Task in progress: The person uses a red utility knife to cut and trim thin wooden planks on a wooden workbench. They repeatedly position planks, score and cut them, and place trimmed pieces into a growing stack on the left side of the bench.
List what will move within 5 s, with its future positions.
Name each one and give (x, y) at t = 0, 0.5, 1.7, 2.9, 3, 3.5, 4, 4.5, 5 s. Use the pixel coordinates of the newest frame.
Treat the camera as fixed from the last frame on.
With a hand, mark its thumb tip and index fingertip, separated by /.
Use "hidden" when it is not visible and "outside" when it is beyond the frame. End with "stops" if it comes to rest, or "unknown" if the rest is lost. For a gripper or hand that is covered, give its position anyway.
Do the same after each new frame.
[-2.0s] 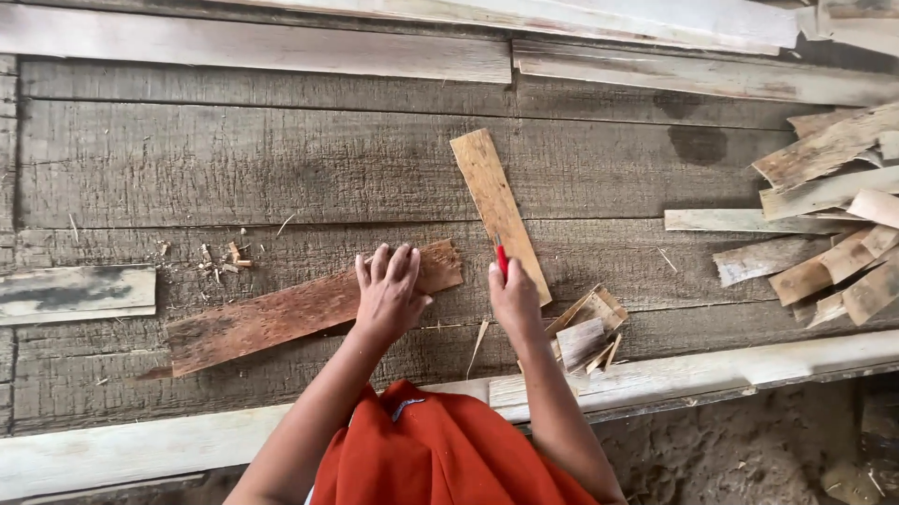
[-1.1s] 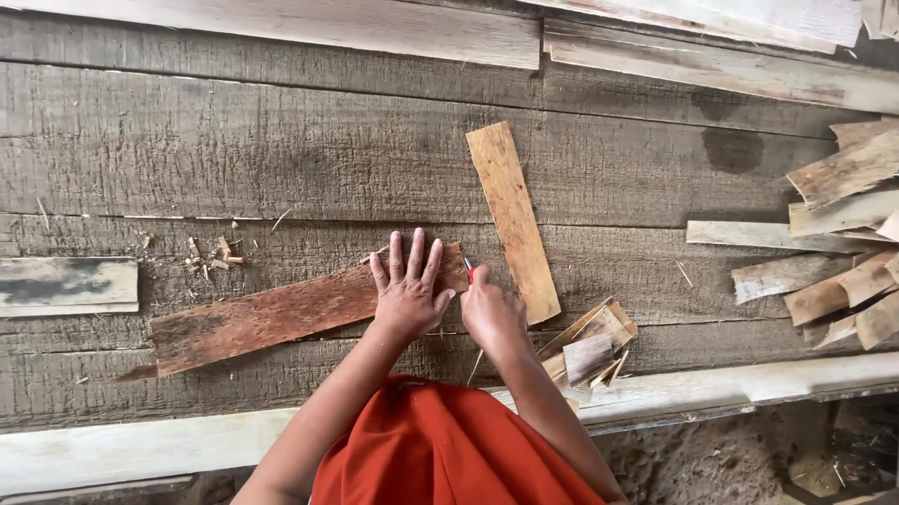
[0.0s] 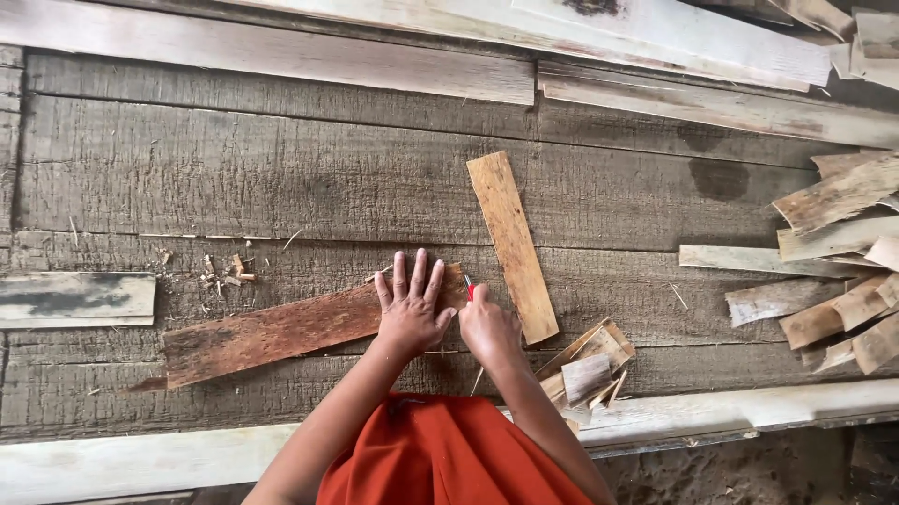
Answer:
red utility knife: (471, 292) (483, 317) (471, 299) (484, 319) (477, 304) (472, 308) (476, 329) (497, 314) (491, 333)
long reddish-brown wooden strip: (313, 324) (312, 324) (310, 323) (310, 326) (311, 324) (314, 323) (313, 326) (317, 333) (339, 248)
left hand: (453, 312)/(440, 264) (452, 313)/(438, 265) (451, 312)/(436, 264) (452, 309)/(435, 261) (452, 312)/(437, 264) (452, 311)/(437, 264) (453, 310)/(437, 263) (447, 313)/(454, 281) (434, 317)/(428, 323)
right hand: (468, 310)/(478, 303) (482, 334)/(491, 326) (469, 315)/(481, 302) (485, 333)/(491, 332) (477, 323)/(488, 314) (469, 324)/(479, 313) (474, 343)/(484, 340) (471, 317)/(481, 293) (465, 326)/(478, 305)

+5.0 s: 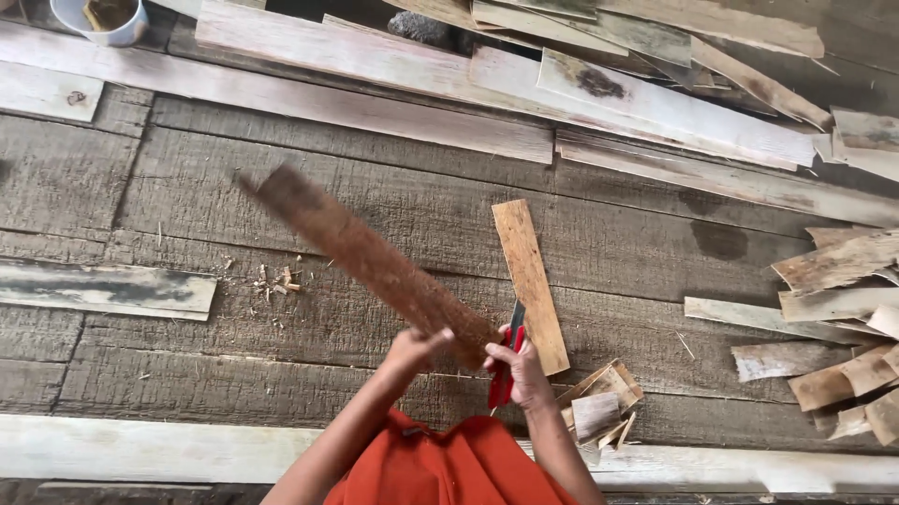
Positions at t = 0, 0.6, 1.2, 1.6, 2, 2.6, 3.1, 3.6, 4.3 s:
red utility knife: (508, 356) (546, 338) (569, 315) (549, 333) (489, 356) (487, 364) stops
long reddish-brown wooden strip: (379, 267) (404, 307) (396, 317) (368, 324) stops
short light tan wooden strip: (530, 286) (530, 286) (545, 283) (528, 285) (474, 322) (483, 321) stops
left hand: (459, 334)/(450, 344) (369, 288)/(384, 283) (443, 341)/(442, 291) (427, 346)/(423, 297) (456, 334)/(461, 298) (463, 345)/(467, 299) (468, 345)/(469, 301) stops
right hand: (485, 347)/(498, 330) (532, 325)/(535, 321) (543, 321)/(565, 318) (533, 329)/(548, 316) (471, 362)/(494, 340) (467, 380)/(499, 344) stops

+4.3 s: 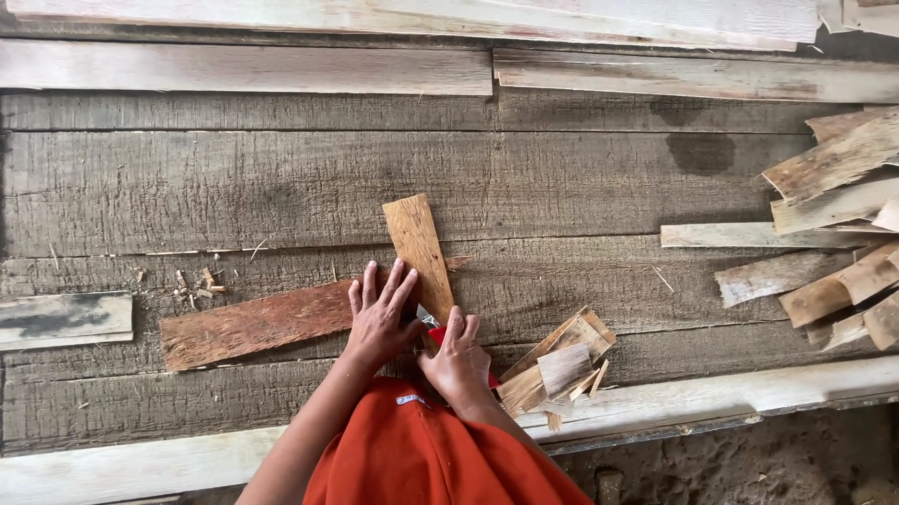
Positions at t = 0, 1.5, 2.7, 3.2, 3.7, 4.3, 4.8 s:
red utility knife: (438, 335) hidden (480, 329) (486, 337) (489, 349) (514, 341) (514, 341)
short light tan wooden strip: (430, 286) (430, 293) (430, 292) (429, 294) (428, 294) (438, 294) (489, 288)
left hand: (421, 326)/(414, 273) (428, 324)/(431, 278) (430, 322)/(431, 274) (431, 323)/(431, 274) (429, 323)/(431, 274) (378, 340)/(367, 278) (380, 339)/(376, 282)
right hand: (427, 355)/(455, 308) (446, 298)/(458, 288) (450, 301)/(459, 300) (448, 298)/(458, 299) (455, 315)/(463, 315) (426, 334)/(444, 287) (460, 309)/(469, 276)

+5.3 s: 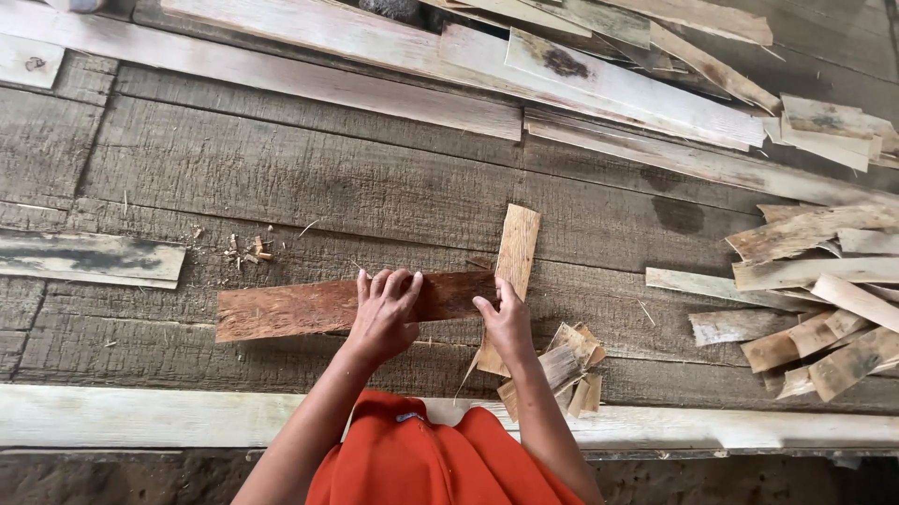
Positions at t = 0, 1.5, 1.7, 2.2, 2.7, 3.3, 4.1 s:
long reddish-brown wooden strip: (357, 304) (352, 316) (356, 318) (376, 315) (397, 313) (377, 320) (413, 299)
left hand: (410, 329)/(419, 279) (420, 352)/(432, 306) (422, 349)/(433, 305) (442, 346)/(452, 295) (450, 347)/(466, 290) (440, 349)/(454, 294) (452, 319)/(470, 300)
right hand: (472, 301)/(492, 281) (496, 332)/(499, 331) (499, 326)/(505, 326) (518, 320)/(520, 321) (530, 319)/(535, 303) (523, 322)/(523, 312) (526, 329)/(522, 310)

